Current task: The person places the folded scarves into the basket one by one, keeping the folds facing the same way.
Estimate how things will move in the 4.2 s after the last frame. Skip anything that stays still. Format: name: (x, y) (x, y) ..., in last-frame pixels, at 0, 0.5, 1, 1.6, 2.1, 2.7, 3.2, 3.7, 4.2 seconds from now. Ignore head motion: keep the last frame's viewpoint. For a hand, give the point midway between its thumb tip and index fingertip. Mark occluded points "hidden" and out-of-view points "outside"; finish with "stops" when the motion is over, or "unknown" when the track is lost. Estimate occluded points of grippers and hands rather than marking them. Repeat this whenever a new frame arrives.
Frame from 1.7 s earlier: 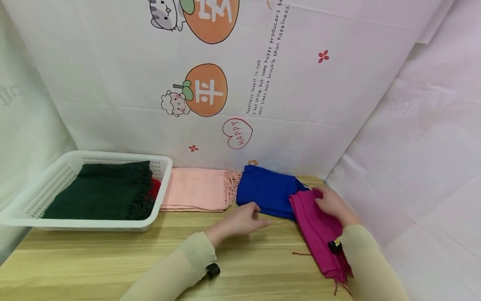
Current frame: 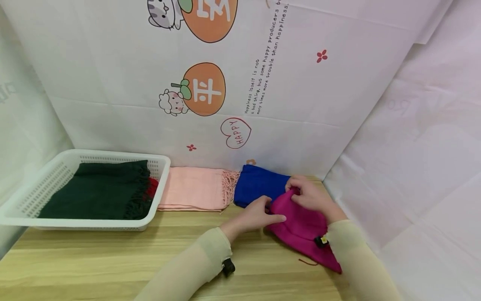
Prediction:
magenta folded scarf: (302, 228) (300, 227) (301, 227) (302, 225) (301, 226) (302, 225) (297, 223) (287, 219) (271, 214)
left hand: (283, 208) (287, 216) (286, 216) (284, 214) (284, 215) (283, 214) (280, 215) (267, 212) (252, 209)
right hand: (295, 195) (289, 195) (288, 191) (315, 207) (317, 216) (315, 213) (315, 204) (306, 198) (291, 193)

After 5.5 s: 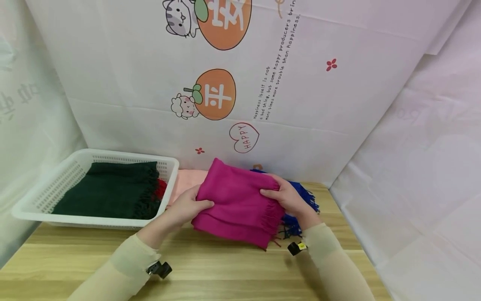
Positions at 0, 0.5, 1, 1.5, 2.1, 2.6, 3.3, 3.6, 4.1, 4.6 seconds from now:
magenta folded scarf: (239, 203) (224, 199) (207, 193) (188, 185) (162, 178) (144, 176) (124, 177) (119, 180) (114, 182) (111, 183)
left hand: (218, 196) (202, 189) (184, 185) (162, 176) (138, 171) (118, 170) (96, 169) (91, 172) (87, 175) (86, 177)
right hand: (264, 182) (250, 177) (236, 171) (215, 163) (190, 156) (173, 153) (154, 155) (150, 157) stops

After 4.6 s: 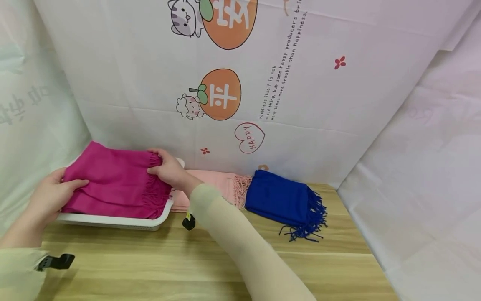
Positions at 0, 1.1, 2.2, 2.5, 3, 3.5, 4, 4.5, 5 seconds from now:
magenta folded scarf: (117, 182) (120, 188) stops
left hand: (93, 177) (84, 177) (84, 186) (93, 190) (95, 195) (92, 195) (103, 183) (113, 180) (129, 180)
right hand: (153, 160) (148, 169) (145, 177) (147, 180) (149, 180) (156, 179) (164, 181) (173, 182) (190, 184)

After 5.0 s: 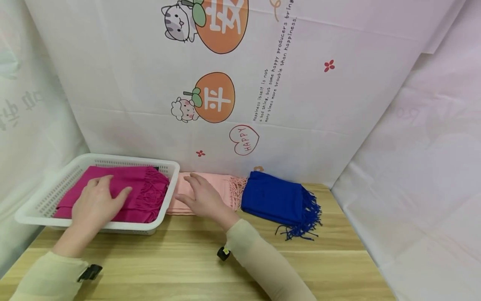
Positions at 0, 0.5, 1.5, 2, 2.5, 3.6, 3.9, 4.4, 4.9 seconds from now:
left hand: (125, 183) (139, 183) (176, 185) (191, 187) (201, 189) (237, 190) (242, 191) (252, 190) (256, 194)
right hand: (185, 186) (201, 188) (237, 187) (253, 187) (268, 186) (299, 184) (305, 185) (308, 188) (309, 191)

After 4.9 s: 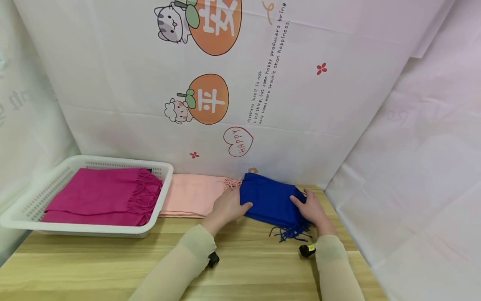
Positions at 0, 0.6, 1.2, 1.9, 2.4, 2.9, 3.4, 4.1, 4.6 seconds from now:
blue folded scarf: (273, 201) (273, 202) (272, 202) (274, 207) (275, 210) (274, 210) (274, 212) (277, 218) (278, 221)
left hand: (250, 196) (253, 205) (254, 205) (254, 213) (254, 210) (254, 215) (256, 216) stops
right hand: (303, 193) (299, 194) (295, 196) (297, 203) (299, 201) (292, 196) (291, 202) (292, 208) (290, 210)

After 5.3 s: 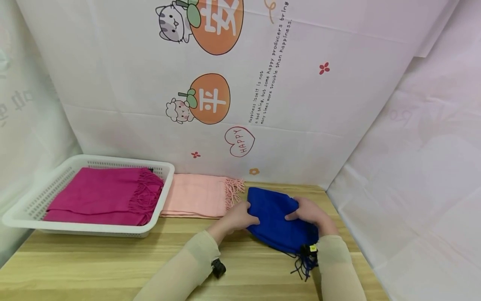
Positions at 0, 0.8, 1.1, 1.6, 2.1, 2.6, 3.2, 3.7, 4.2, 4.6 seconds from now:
blue folded scarf: (280, 221) (275, 216) (273, 215) (270, 212) (267, 211) (261, 209) (256, 209) (248, 209) (243, 209) (235, 208)
left hand: (260, 212) (255, 208) (254, 208) (252, 208) (250, 207) (244, 207) (237, 206) (230, 207) (223, 208) (215, 210)
right hand: (293, 208) (289, 201) (287, 199) (286, 196) (286, 193) (279, 193) (274, 193) (269, 193) (264, 193) (258, 191)

